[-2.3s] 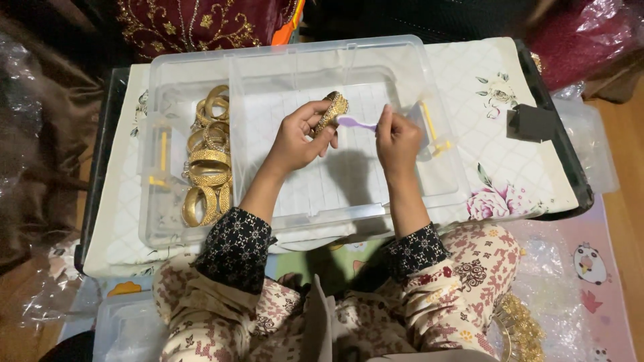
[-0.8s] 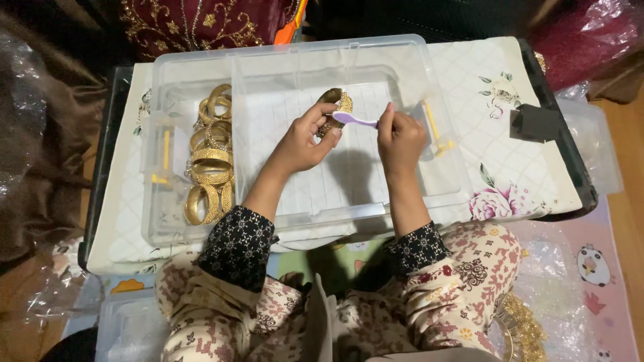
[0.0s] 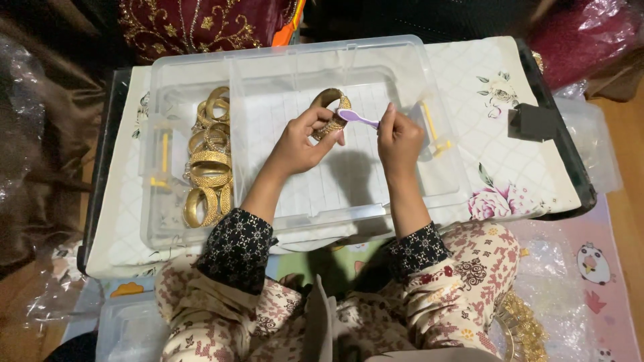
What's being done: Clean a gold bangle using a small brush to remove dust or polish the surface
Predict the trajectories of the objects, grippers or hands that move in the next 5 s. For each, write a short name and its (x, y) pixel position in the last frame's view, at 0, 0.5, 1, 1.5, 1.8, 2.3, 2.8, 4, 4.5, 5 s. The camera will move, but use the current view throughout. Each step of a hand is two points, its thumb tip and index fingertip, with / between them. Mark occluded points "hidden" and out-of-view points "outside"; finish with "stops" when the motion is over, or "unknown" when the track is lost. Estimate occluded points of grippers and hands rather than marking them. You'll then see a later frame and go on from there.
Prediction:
left hand: (338, 132)/(338, 119) (344, 139)/(349, 120) (335, 126)/(345, 113) (309, 117)/(344, 105) (317, 123)/(342, 107) (339, 135)/(341, 105) (339, 134)/(343, 113) (335, 132)/(336, 112) (335, 126)/(334, 116) (336, 128)/(337, 108)
right hand: (392, 106)/(382, 135) (392, 105)/(382, 133) (393, 106)/(381, 137) (391, 106)/(382, 134) (386, 108)/(379, 134) (390, 108)/(380, 137) (392, 106)/(383, 135) (377, 108)/(373, 138) (385, 108)/(375, 137) (391, 105)/(380, 135)

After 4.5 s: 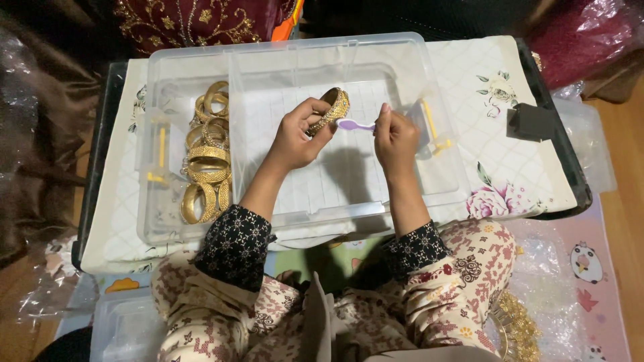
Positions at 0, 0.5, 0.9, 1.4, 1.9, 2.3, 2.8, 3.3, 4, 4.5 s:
left hand: (335, 123)/(334, 113) (336, 125)/(337, 104) (344, 135)/(343, 112) stops

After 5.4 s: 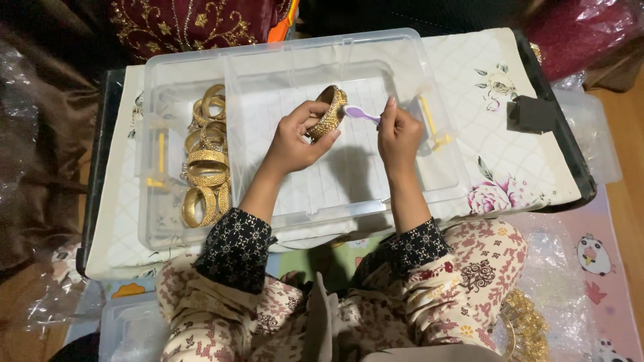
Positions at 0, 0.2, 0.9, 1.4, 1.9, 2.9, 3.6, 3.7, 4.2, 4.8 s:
small purple brush: (365, 116) (360, 122) (364, 117) (355, 128) (366, 111) (363, 109) (365, 121) (356, 125) (365, 115) (367, 112)
left hand: (336, 131)/(333, 107) (338, 133)/(332, 106) (335, 125)/(337, 114) (334, 127)/(330, 116) (334, 126)/(329, 118) (335, 129)/(331, 118) (333, 128)/(330, 119) (334, 130)/(330, 121) (336, 126)/(330, 110) (337, 125)/(334, 109)
right hand: (391, 100)/(379, 129) (384, 101)/(375, 133) (391, 101)/(379, 129) (380, 103)/(372, 133) (391, 99)/(379, 129) (385, 99)/(377, 131) (383, 102)/(376, 132) (376, 104)/(371, 135) (390, 101)/(377, 132) (393, 100)/(379, 130)

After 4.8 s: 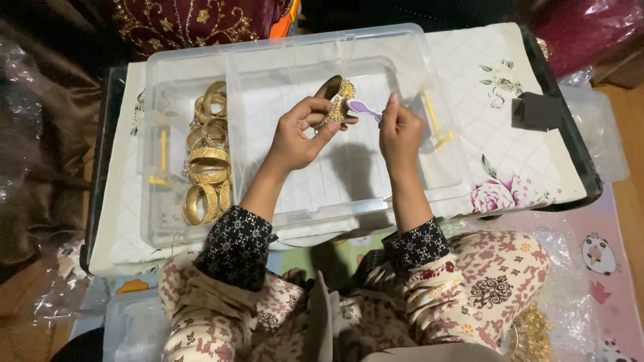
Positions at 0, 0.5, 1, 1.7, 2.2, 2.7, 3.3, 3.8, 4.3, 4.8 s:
small purple brush: (368, 111) (358, 121) (366, 119) (353, 124) (367, 113) (363, 117) (363, 124) (370, 115) (358, 124) (366, 115)
left hand: (339, 124)/(335, 107) (334, 124)/(326, 111) (335, 123)/(327, 113) (341, 132)/(334, 122) (341, 130)/(334, 121) (346, 131)/(338, 123) (344, 126)/(334, 122) (335, 123)/(339, 108) (340, 129)/(342, 105) (339, 130)/(340, 112)
right hand: (394, 98)/(380, 129) (380, 100)/(374, 131) (389, 100)/(379, 130) (377, 103)/(374, 134) (393, 100)/(383, 131) (387, 99)/(380, 133) (384, 102)/(375, 131) (395, 101)/(382, 129) (383, 102)/(377, 134) (393, 99)/(382, 130)

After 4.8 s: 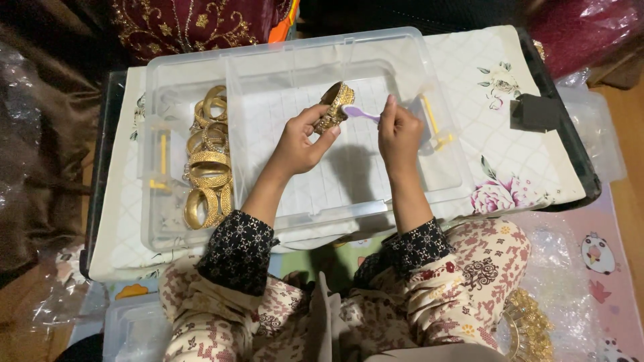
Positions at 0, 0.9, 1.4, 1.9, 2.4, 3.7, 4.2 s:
small purple brush: (365, 115) (354, 124) (365, 110) (356, 121) (364, 111) stops
left hand: (338, 130)/(339, 111) (336, 135)/(340, 118) (334, 131)/(337, 117) (338, 134)/(342, 122) (334, 133)/(338, 121) (330, 119)/(334, 106) (335, 120)/(337, 99)
right hand: (392, 98)/(382, 130) (376, 99)/(374, 130) (393, 95)/(384, 126) (380, 100)/(377, 131) (393, 98)/(386, 131) stops

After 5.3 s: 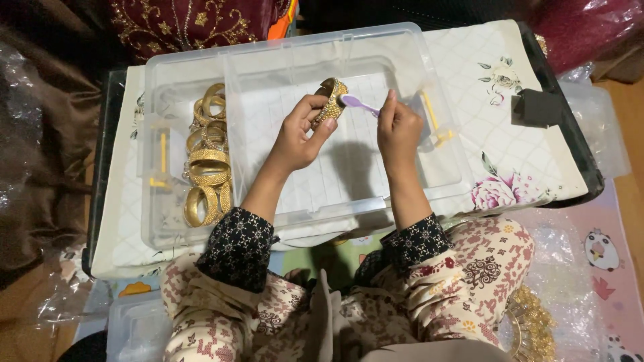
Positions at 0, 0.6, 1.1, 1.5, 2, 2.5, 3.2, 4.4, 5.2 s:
small purple brush: (363, 106) (354, 116) (362, 109) (360, 109) (351, 120) (364, 105) (363, 119) (365, 107) (352, 123)
right hand: (390, 95)/(383, 124) (380, 97)/(378, 126) (389, 94)/(384, 122) (387, 94)/(384, 123) (372, 100)/(374, 129) (387, 93)/(382, 121) (387, 97)/(380, 127) (393, 94)/(382, 126) (376, 98)/(375, 132)

